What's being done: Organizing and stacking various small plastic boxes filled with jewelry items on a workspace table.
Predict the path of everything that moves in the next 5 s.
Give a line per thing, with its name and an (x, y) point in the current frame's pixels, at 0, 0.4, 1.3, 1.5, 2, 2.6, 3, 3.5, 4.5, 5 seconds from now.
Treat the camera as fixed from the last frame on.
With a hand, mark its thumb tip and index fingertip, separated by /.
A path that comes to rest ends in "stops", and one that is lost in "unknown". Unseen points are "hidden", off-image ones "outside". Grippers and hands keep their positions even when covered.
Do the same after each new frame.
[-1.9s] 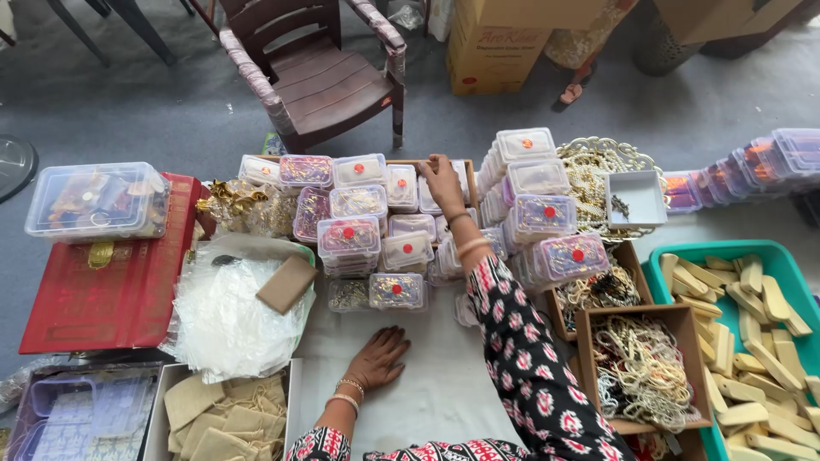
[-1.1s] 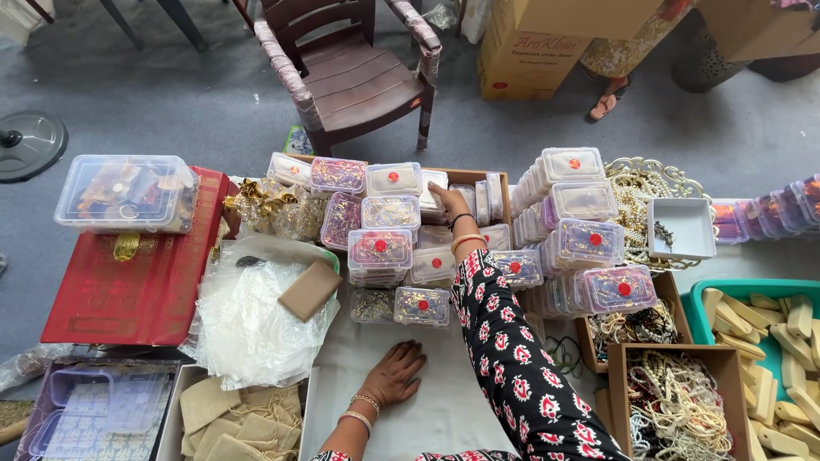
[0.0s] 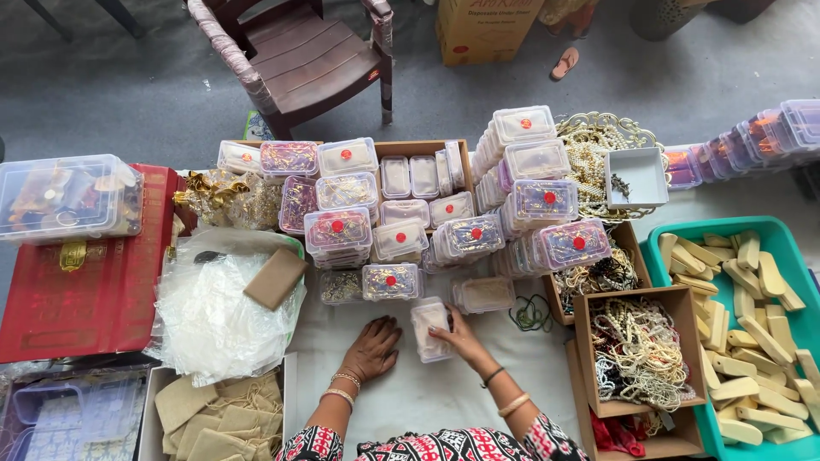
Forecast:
stack of lilac-rimmed plastic boxes: (405, 213) (405, 213) (403, 213) (402, 213) (429, 176) (484, 360) (482, 349) stops
right hand: (431, 330)/(441, 302) (433, 293)/(443, 271) (405, 225)/(415, 200) (405, 225)/(416, 202) (429, 200)/(450, 167) (482, 370)/(487, 340) (471, 254)/(477, 250) (432, 218)/(424, 216) (419, 212)/(421, 213) (417, 225)/(421, 219)

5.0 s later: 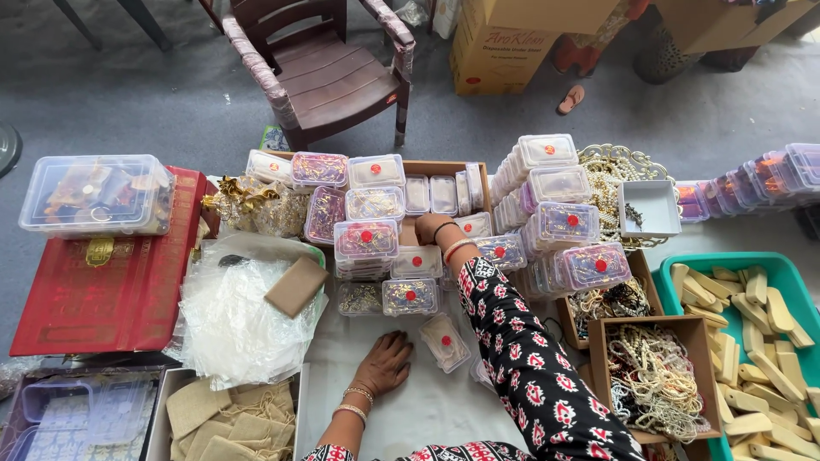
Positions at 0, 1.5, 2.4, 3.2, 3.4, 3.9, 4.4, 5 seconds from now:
shallow brown cardboard tray: (442, 202) (442, 201) (444, 195) (442, 198) (444, 198) (444, 198) (433, 202) (439, 180)
left hand: (408, 365)/(410, 345) (408, 361)/(410, 341) (409, 360)/(412, 340) (409, 360)/(412, 340) (405, 358)/(409, 338) (454, 261)/(454, 253) (436, 241)/(436, 241) (446, 215)/(446, 217)
right hand: (425, 242)/(429, 236) (436, 237)/(435, 236) (437, 230)/(439, 234) (429, 227)/(430, 231) (429, 266)/(438, 264) (550, 372)/(543, 385) (546, 379)/(545, 384) (548, 379)/(547, 382)

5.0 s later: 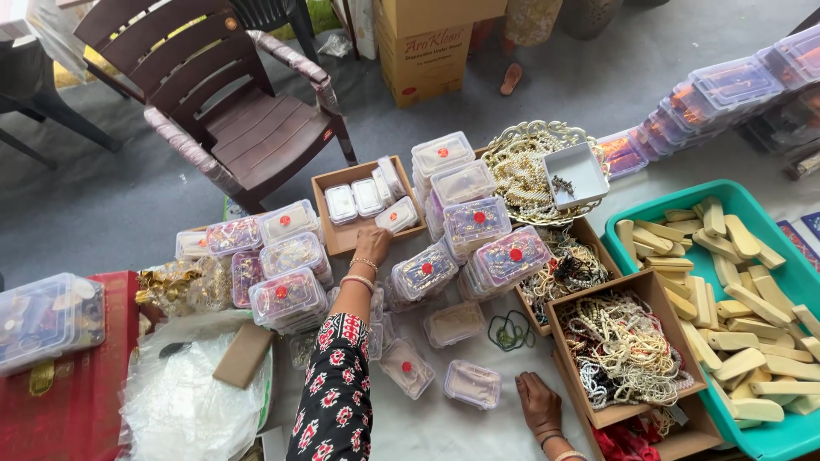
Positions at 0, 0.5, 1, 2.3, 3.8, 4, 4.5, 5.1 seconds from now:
shallow brown cardboard tray: (366, 206) (348, 161) (336, 128) (164, 386) (63, 430) stops
small clear lilac plastic box: (382, 187) (382, 187) (382, 187) (382, 187) (382, 187) (115, 354) outside outside
left hand: (382, 238)/(384, 240) (368, 194)/(368, 197) (356, 161)/(356, 164) outside (115, 389)/(89, 393) (122, 372)/(89, 380) (29, 453)/outside (79, 444)/(63, 439)

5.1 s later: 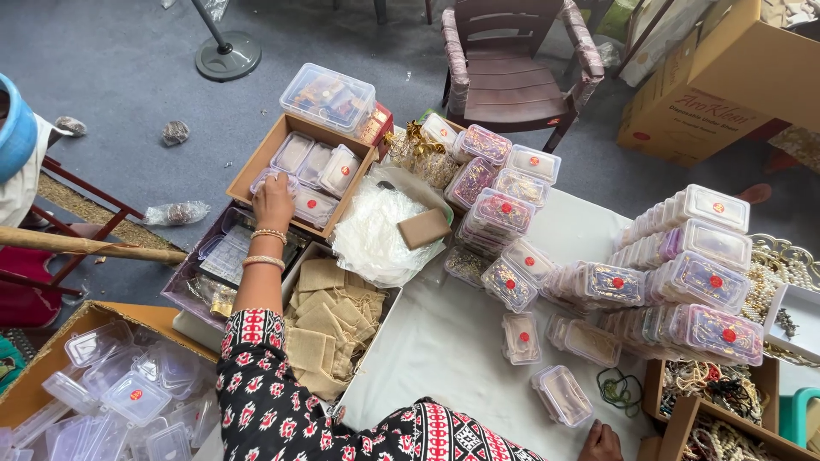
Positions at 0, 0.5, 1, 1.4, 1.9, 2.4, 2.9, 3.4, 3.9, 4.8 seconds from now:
stack of lilac-rimmed plastic boxes: (562, 396) (562, 396) (562, 396) (562, 396) (562, 396) (562, 396) (562, 396) (562, 396) (551, 394) (472, 352)
small clear lilac plastic box: (270, 183) (267, 184) (289, 154) stops
small clear plastic box with red sticker: (340, 169) (340, 169) (340, 169) (340, 169) (343, 169) (331, 162) (322, 163) stops
left hand: (290, 193)/(286, 182) (292, 197)/(299, 181) (284, 181)/(290, 164) (285, 165)/(289, 156) (325, 170)/(319, 163) (328, 185)/(320, 162) (320, 192)/(311, 156) (314, 186)/(304, 173) (479, 366)/(477, 345) (466, 355)/(467, 322)
right hand: (600, 419)/(596, 426) (600, 419)/(596, 430) (599, 420)/(595, 428) (602, 423)/(598, 435) (604, 425)/(600, 435) (604, 427)/(603, 437) (604, 428)/(603, 429) (603, 419)/(600, 425) (551, 410)/(575, 390) (521, 382)/(513, 353)

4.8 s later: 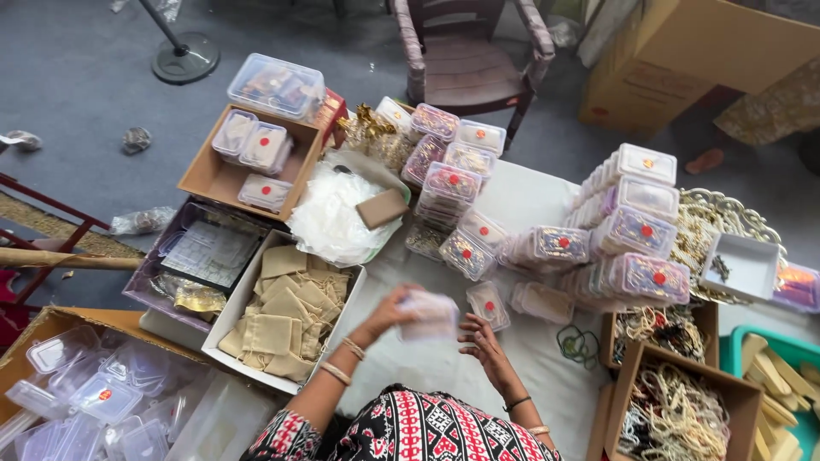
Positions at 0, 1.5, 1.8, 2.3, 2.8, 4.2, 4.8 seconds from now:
stack of lilac-rimmed plastic boxes: (427, 316) (288, 136) (298, 147) (295, 147) (297, 145) stops
left hand: (420, 319)/(423, 289) (278, 138)/(266, 138) (298, 153)/(279, 149) (300, 164)/(277, 149) (298, 158)/(278, 152) (294, 150)/(272, 153) (297, 148)/(280, 131)
right hand: (473, 339)/(467, 315) (477, 356)/(480, 357) stops

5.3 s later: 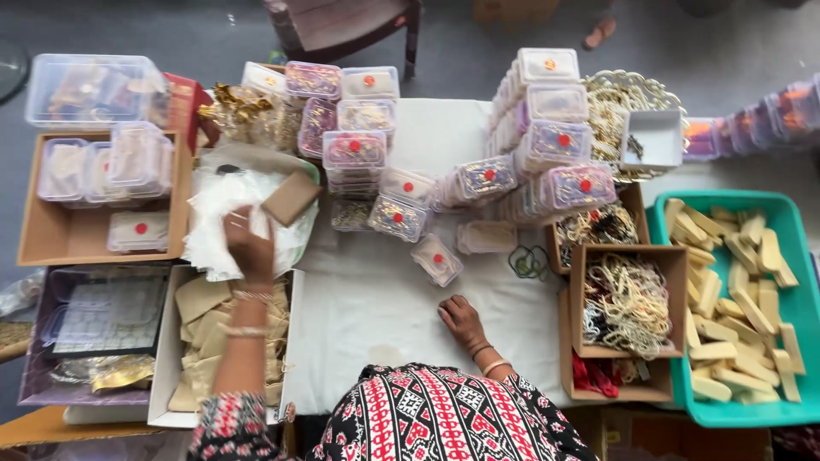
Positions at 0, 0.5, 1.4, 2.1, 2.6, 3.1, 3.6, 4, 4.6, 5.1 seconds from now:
stack of clear plastic boxes with red sticker: (437, 260) (440, 263) (347, 283) (117, 207) (135, 219) stops
stack of clear boxes with beige contents: (487, 237) (487, 237) (487, 237) (487, 237) (487, 237) (470, 235) (482, 243) (467, 268) (167, 252) (51, 206)
left hand: (269, 219)/(258, 207) (435, 270)/(420, 238) (345, 283)/(337, 265) (95, 196)/(78, 192) (111, 212)/(76, 209) (390, 264)/(392, 255) (474, 245)/(462, 230) (455, 276)/(437, 244) (167, 269)/(124, 253) (46, 213)/(19, 228)
right hand: (440, 309)/(441, 308) (450, 276)/(457, 261) (407, 318)/(417, 276) (432, 311)/(434, 292) (459, 291)/(470, 279) (474, 251)/(470, 215) (500, 251)/(506, 240) (489, 277)/(489, 260) (451, 292)/(453, 279) (451, 292)/(454, 280)

